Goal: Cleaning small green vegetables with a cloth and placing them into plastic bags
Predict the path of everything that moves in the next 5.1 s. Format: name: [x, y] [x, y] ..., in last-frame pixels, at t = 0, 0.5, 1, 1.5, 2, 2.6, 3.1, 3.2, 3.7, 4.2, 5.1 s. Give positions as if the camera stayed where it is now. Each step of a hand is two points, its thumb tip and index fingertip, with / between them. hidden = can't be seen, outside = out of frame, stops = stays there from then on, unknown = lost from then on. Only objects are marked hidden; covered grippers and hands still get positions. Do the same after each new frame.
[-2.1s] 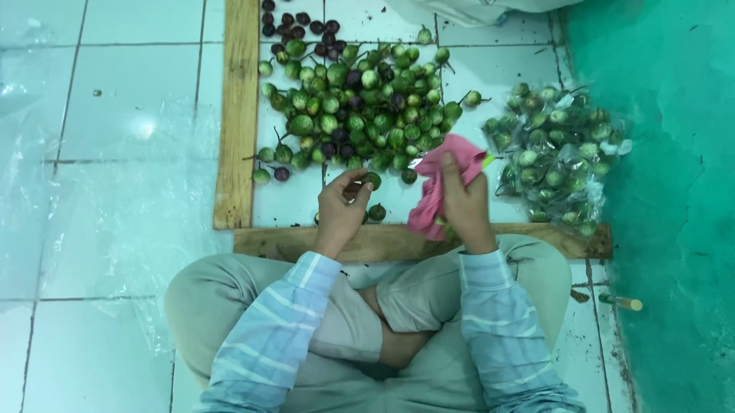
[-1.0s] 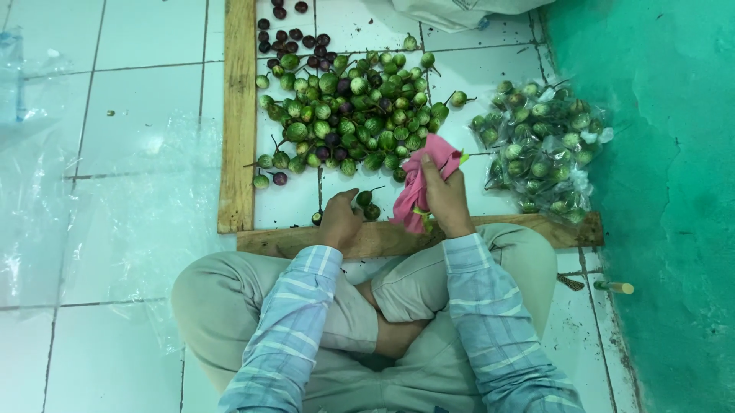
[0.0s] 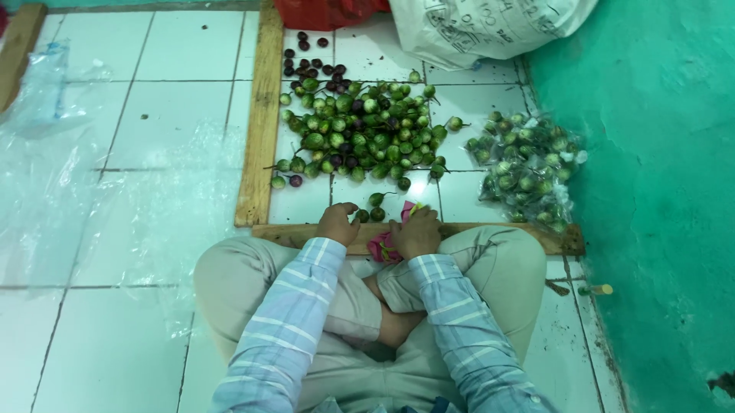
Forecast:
small clear plastic bag: hidden hidden hidden [202, 244] [185, 200] [328, 145] [380, 144] [382, 142] [341, 135] [352, 145] [386, 157]
small round green eggplant: [376, 200] [376, 200] [376, 200] [376, 200] [376, 200] [376, 200] [376, 200] [376, 200] [376, 200] [379, 188] [396, 158]
left hand: [356, 219]/[356, 208] [261, 209]/[253, 198] [185, 250]/[165, 256] [173, 248]/[166, 241] [154, 215]/[155, 206] [315, 161]/[299, 130] [373, 156]/[381, 135] [372, 164]/[382, 141] [329, 133]/[335, 134] [338, 144]/[341, 141] [377, 156]/[385, 149]
right hand: [392, 223]/[427, 209] [330, 221]/[330, 214] [216, 227]/[222, 232] [204, 235]/[215, 234] [228, 162]/[227, 171] [347, 148]/[352, 151] [390, 160]/[393, 165] [393, 155]/[390, 160] [380, 179]/[371, 171] [381, 193]/[376, 178] [389, 162]/[401, 144]

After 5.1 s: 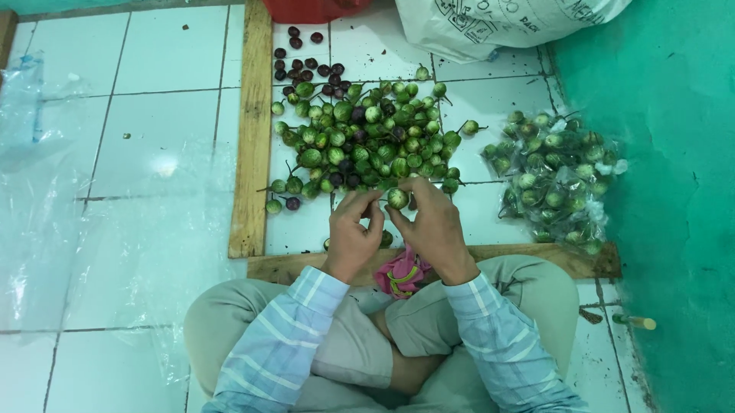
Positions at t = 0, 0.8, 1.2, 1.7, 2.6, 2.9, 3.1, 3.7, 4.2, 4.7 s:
small clear plastic bag: [385, 201] [378, 216] [381, 216] [386, 215] [367, 208] [366, 210] [367, 212] [376, 210] [379, 224] [376, 226]
small round green eggplant: [397, 198] [384, 211] [396, 209] [387, 213] [365, 225] [366, 226] [365, 227] hidden hidden hidden
small round green eggplant: [385, 239] [385, 239] [385, 239] [385, 239] [385, 239] [384, 242] [387, 236] [398, 213] [385, 209] hidden
left hand: [374, 200]/[383, 190] [368, 195]/[379, 196] [370, 199]/[383, 196] [372, 199]/[378, 193] [344, 193]/[352, 190] [344, 192]/[353, 189] [344, 194]/[353, 190] [356, 194]/[362, 190] [372, 202]/[380, 202] [365, 199]/[373, 198]
right hand: [389, 206]/[402, 186] [385, 216]/[386, 194] [388, 208]/[388, 201] [401, 202]/[392, 202] [387, 249]/[391, 233] [389, 250]/[387, 236] [379, 249]/[382, 237] [396, 226]/[401, 203] [373, 217]/[387, 212] [378, 198]/[383, 225]

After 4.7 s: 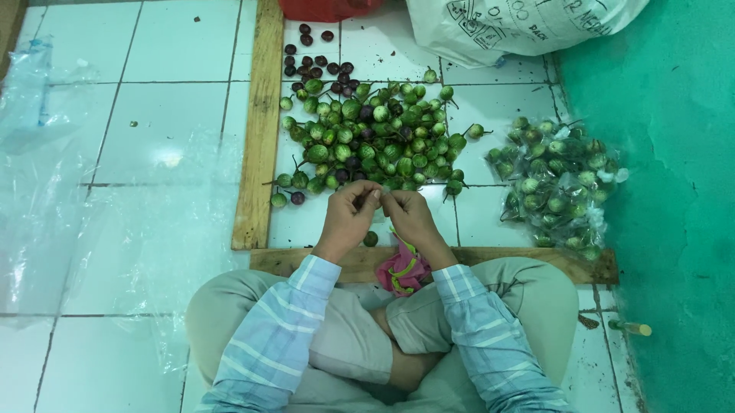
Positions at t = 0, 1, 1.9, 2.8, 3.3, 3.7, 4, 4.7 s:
small clear plastic bag: [382, 218] [365, 195] [370, 189] [389, 206] stops
small round green eggplant: [370, 239] [370, 239] [404, 191] [398, 193] [395, 194] [391, 196] hidden hidden
left hand: [374, 191]/[382, 191] [352, 189]/[357, 187] [354, 177]/[360, 172] [383, 180]/[393, 180] [383, 184]/[394, 176] [377, 192]/[383, 181] [378, 186]/[384, 180] [374, 197]/[380, 188]
right hand: [385, 191]/[389, 218] [377, 234]/[376, 236] [406, 202]/[408, 180] [387, 191]/[381, 185] [387, 195]/[394, 189] [406, 192]/[403, 187] [407, 194]/[398, 187] [400, 201]/[409, 204]

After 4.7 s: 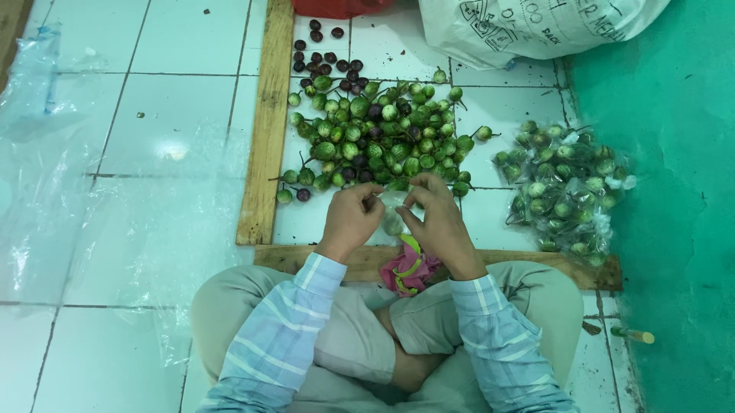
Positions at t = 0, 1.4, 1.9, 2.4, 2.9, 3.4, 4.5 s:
small clear plastic bag: [393, 213] [392, 217] [397, 215] [394, 215] [391, 214] [401, 212] [400, 232]
left hand: [376, 202]/[382, 193] [388, 196]/[393, 200] [388, 195]/[393, 196] [385, 195]/[391, 195] [378, 188]/[386, 190] [395, 214]/[397, 176] [390, 233]/[391, 240]
right hand: [402, 208]/[410, 211] [396, 206]/[414, 207] [410, 208]/[412, 207] [406, 206]/[408, 188] [397, 215]/[404, 215] [414, 193]/[406, 210] [412, 221]/[401, 225]

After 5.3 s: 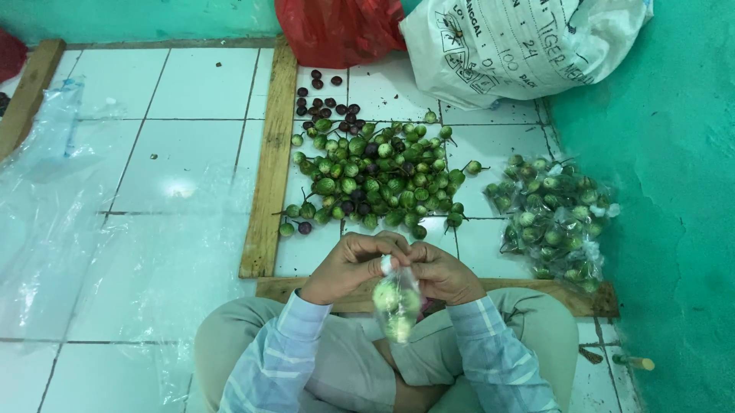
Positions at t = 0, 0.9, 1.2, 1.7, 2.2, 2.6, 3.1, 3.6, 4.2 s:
small clear plastic bag: [396, 301] [396, 246] [394, 246] [397, 268] [396, 289] [442, 287] [521, 252] [612, 248] [617, 255]
left hand: [399, 260]/[408, 261] [388, 236]/[390, 229] [388, 244]/[390, 242] [396, 255]/[400, 258] [396, 259]/[399, 261] [454, 268]/[459, 258] [538, 258]/[525, 245] [637, 218]/[608, 210] [646, 248]/[624, 245]
right hand: [405, 263]/[402, 266] [390, 250]/[384, 226] [394, 251]/[396, 223] [412, 260]/[413, 246] [417, 272]/[411, 265] [476, 265]/[475, 265] [567, 242]/[565, 244] [652, 254]/[645, 252] [619, 252]/[622, 242]

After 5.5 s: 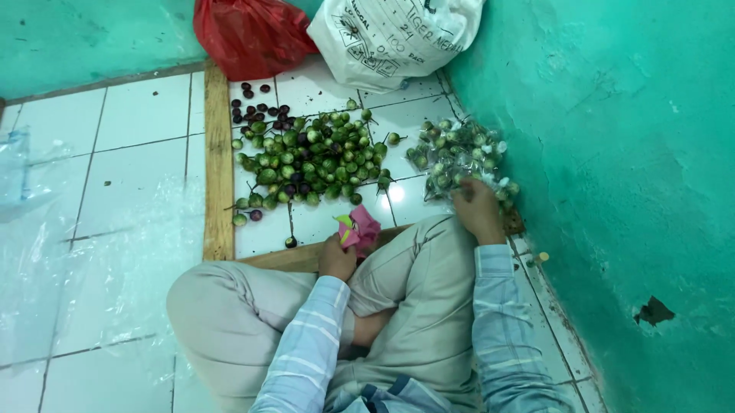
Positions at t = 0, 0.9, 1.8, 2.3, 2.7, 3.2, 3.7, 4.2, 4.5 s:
pink cloth with yellow-green trim: [358, 231] [373, 209] [357, 202] [334, 194] [351, 212] [351, 214] [362, 193] stops
left hand: [352, 244]/[347, 240] [361, 209]/[354, 202] [337, 191]/[333, 188] [343, 199]/[335, 201] [342, 188]/[347, 200] [341, 184]/[341, 210] [333, 197]/[338, 209] [318, 194]/[308, 202] [320, 200]/[315, 211]
right hand: [452, 191]/[462, 182] [384, 172]/[380, 180] [355, 196]/[351, 185] [349, 172]/[361, 199] [343, 193]/[343, 196] [348, 187]/[347, 199] [369, 170]/[367, 185] [371, 174]/[371, 183] [373, 176]/[369, 184]

